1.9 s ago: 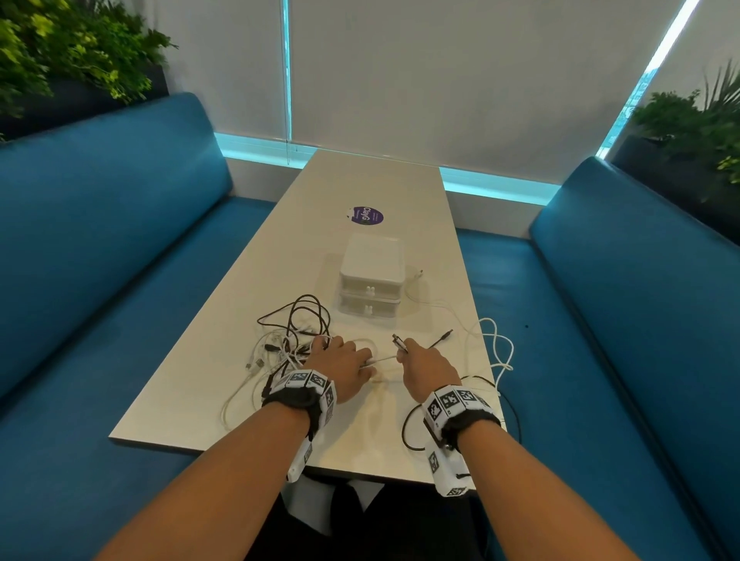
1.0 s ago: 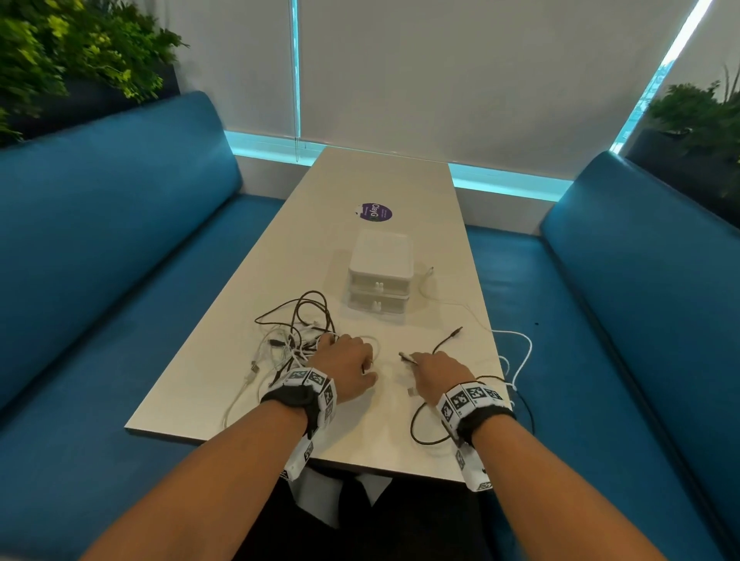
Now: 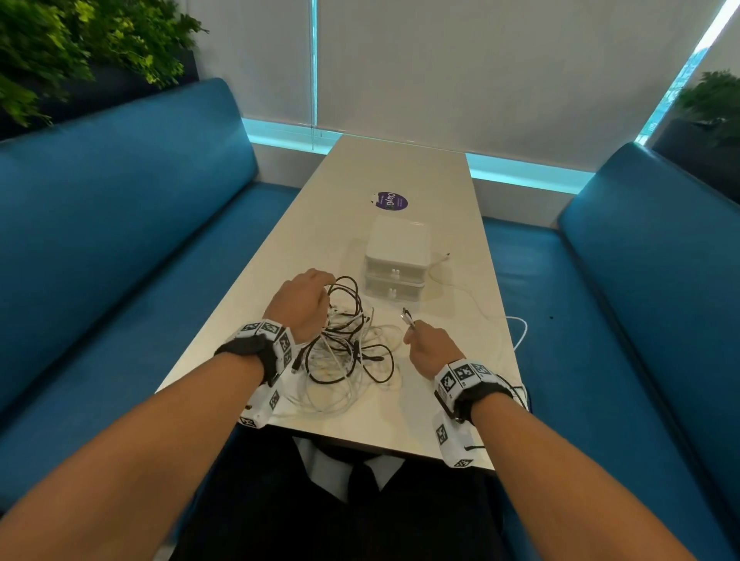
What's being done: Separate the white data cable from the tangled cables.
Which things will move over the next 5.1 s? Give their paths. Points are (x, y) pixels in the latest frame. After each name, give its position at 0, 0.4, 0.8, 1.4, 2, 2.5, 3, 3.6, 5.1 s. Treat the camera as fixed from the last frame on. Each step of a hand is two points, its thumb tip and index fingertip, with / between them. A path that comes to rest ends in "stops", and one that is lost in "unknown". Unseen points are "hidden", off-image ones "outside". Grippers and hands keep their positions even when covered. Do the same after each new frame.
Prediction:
tangle of black and white cables: (339, 345) (336, 345) (334, 345) (343, 346) (344, 354) (320, 324) stops
bunch of separated black and white data cables: (445, 344) (437, 348) (434, 350) (441, 343) (444, 337) (447, 330) (454, 329) (454, 339) (478, 352)
left hand: (321, 289)/(333, 280) (311, 298)/(327, 295) (293, 316)/(319, 310) (336, 331)/(324, 323) (354, 287)/(358, 280) (394, 316)/(393, 317) (399, 324)/(388, 334) (400, 338)/(393, 343) (377, 336)/(376, 342)
right hand: (419, 337)/(410, 340) (386, 340)/(396, 349) (385, 349)/(392, 352) (403, 330)/(405, 340) (410, 320)/(399, 328) (402, 309)/(410, 325) (409, 306)/(415, 314) (422, 321)/(419, 331) (455, 348)/(456, 345)

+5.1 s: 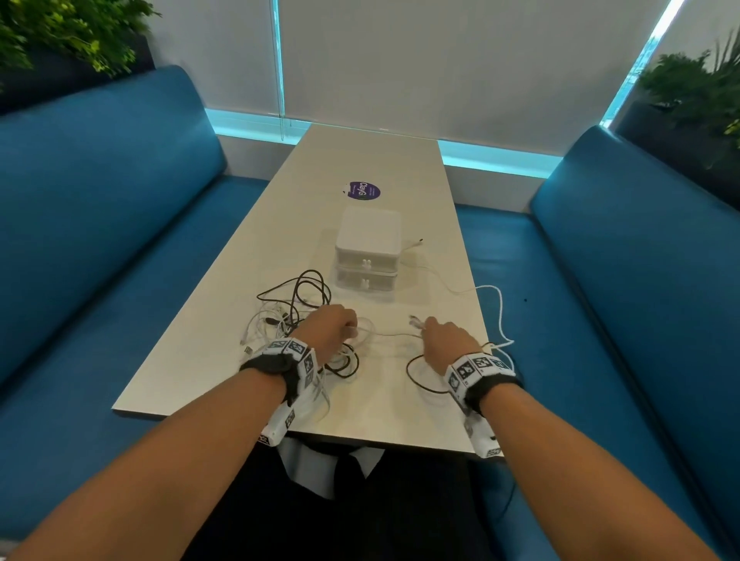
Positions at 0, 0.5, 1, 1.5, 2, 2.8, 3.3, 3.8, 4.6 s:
bunch of separated black and white data cables: (451, 338) (444, 329) (439, 324) (428, 335) (457, 337) (429, 344) (456, 339) (426, 343) (457, 340)
left hand: (350, 328)/(349, 334) (366, 323)/(357, 337) (366, 326)/(359, 329) (375, 333)/(378, 337) (372, 334)/(370, 346) (374, 337)/(379, 342) (349, 343)/(363, 348) (355, 339)/(369, 342) (359, 331)/(366, 331)
right hand: (428, 335)/(430, 333) (421, 323)/(422, 319) (408, 302)/(415, 316) (390, 320)/(389, 330) (435, 341)/(437, 331) (387, 337)/(387, 345) (437, 334)/(439, 339) (380, 336)/(381, 347) (433, 340)/(429, 347)

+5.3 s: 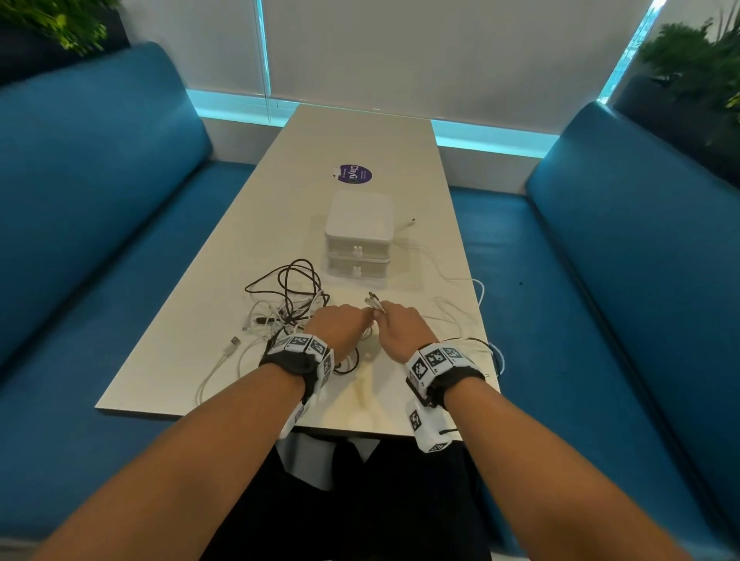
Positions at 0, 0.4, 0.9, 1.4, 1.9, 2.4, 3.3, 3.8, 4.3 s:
bunch of separated black and white data cables: (428, 322) (447, 328) (431, 320) (448, 310) (432, 317) (435, 311) (435, 323) (429, 319) (429, 321)
left hand: (354, 326)/(362, 317) (343, 329)/(342, 325) (351, 324)/(353, 325) (341, 322)/(339, 326) (354, 324)/(352, 329) (357, 322)/(365, 322) (331, 318)/(338, 321) (374, 325)/(382, 317) (359, 319)/(365, 319)
right hand: (380, 309)/(381, 321) (410, 329)/(413, 338) (375, 319)/(375, 329) (413, 318)/(414, 324) (379, 321)/(384, 335) (397, 324)/(399, 334) (405, 341)/(411, 350) (386, 325)/(386, 335) (392, 331)/(390, 350)

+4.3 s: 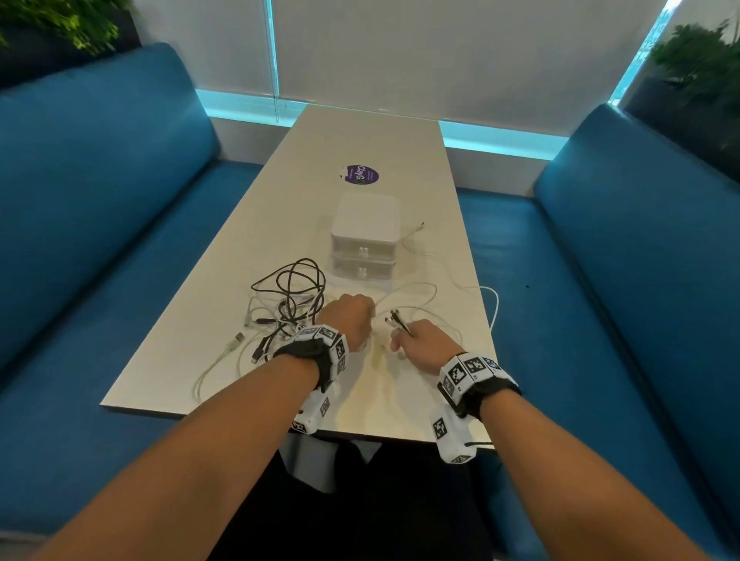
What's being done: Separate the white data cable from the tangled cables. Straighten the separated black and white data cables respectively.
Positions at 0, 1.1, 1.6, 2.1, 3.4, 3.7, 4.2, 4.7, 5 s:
tangle of black and white cables: (287, 309) (333, 327) (335, 325) (341, 331) (307, 302) (307, 303) (306, 305) (305, 305) (287, 303)
bunch of separated black and white data cables: (435, 324) (436, 319) (444, 316) (429, 319) (438, 312) (433, 313) (446, 309) (427, 315) (447, 317)
left hand: (364, 321)/(370, 320) (281, 300)/(268, 296) (260, 276)/(265, 280) (339, 284)/(357, 275) (360, 329)/(367, 316) (369, 333)/(374, 327) (361, 331)/(365, 339) (370, 346)/(367, 351) (338, 330)/(330, 343)
right hand: (397, 333)/(394, 353) (409, 333)/(407, 337) (421, 325)/(419, 329) (382, 332)/(385, 341) (402, 310)/(386, 321) (385, 313)/(381, 332) (419, 301)/(410, 313) (375, 319)/(374, 333) (427, 323)/(430, 336)

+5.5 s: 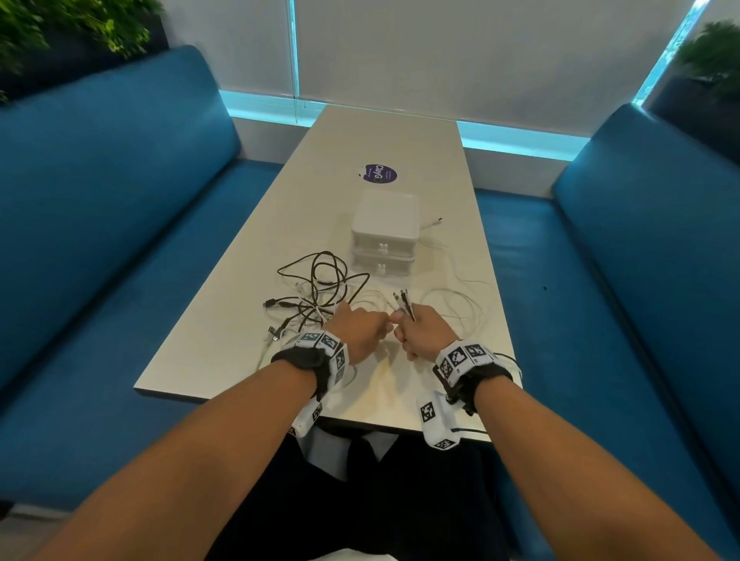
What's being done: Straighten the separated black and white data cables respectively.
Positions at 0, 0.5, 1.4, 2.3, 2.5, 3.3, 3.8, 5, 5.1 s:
bunch of separated black and white data cables: (445, 313) (452, 315) (453, 316) (476, 314) (465, 309) (471, 311) (456, 314) (477, 315) (478, 312)
left hand: (381, 325)/(377, 336) (372, 325)/(368, 336) (382, 329)/(384, 336) (384, 328)/(380, 327) (384, 331)/(384, 329) (370, 327)/(369, 331) (375, 328)/(365, 329) (355, 322)/(360, 326) (366, 322)/(364, 325)
right hand: (399, 313)/(393, 327) (412, 330)/(418, 339) (400, 321)/(396, 332) (450, 314)/(451, 323) (424, 304)/(422, 318) (437, 313)/(436, 322) (395, 329)/(396, 339) (444, 326)/(444, 334) (450, 322)/(449, 329)

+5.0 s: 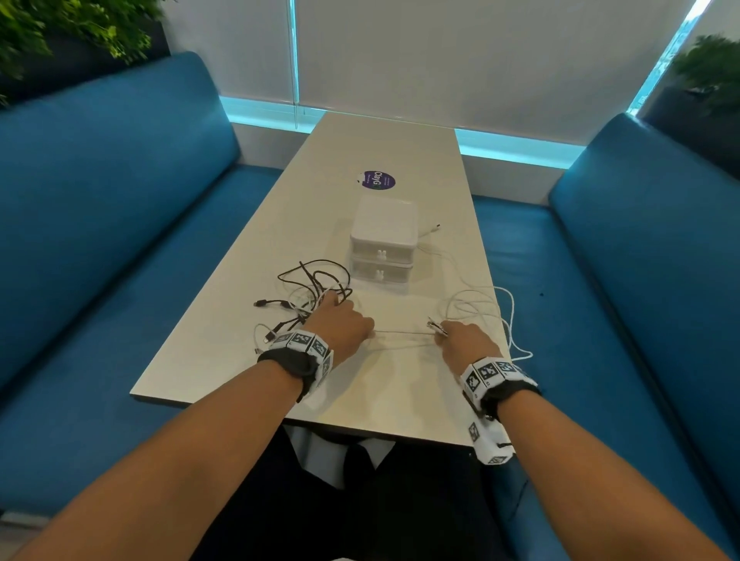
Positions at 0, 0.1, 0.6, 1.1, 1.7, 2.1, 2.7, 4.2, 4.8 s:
tangle of black and white cables: (305, 301) (306, 301) (305, 301) (303, 301) (304, 302) (304, 300) (318, 319) (317, 306) (313, 304)
bunch of separated black and white data cables: (474, 322) (476, 318) (447, 321) (471, 321) (456, 326) (493, 328) (468, 328) (466, 327) (484, 327)
left hand: (353, 328)/(358, 332) (364, 328)/(362, 331) (364, 326)/(367, 330) (368, 331)/(360, 336) (369, 336)/(361, 337) (379, 320)/(376, 319) (286, 292)/(286, 289) (392, 323)/(388, 324) (374, 335)/(372, 339)
right hand: (442, 333)/(441, 341) (447, 329)/(446, 335) (388, 328)/(386, 336) (435, 325)/(433, 331) (407, 340)/(406, 347) (462, 324)/(459, 330) (417, 325)/(418, 340) (398, 310)/(396, 328) (452, 320)/(447, 331)

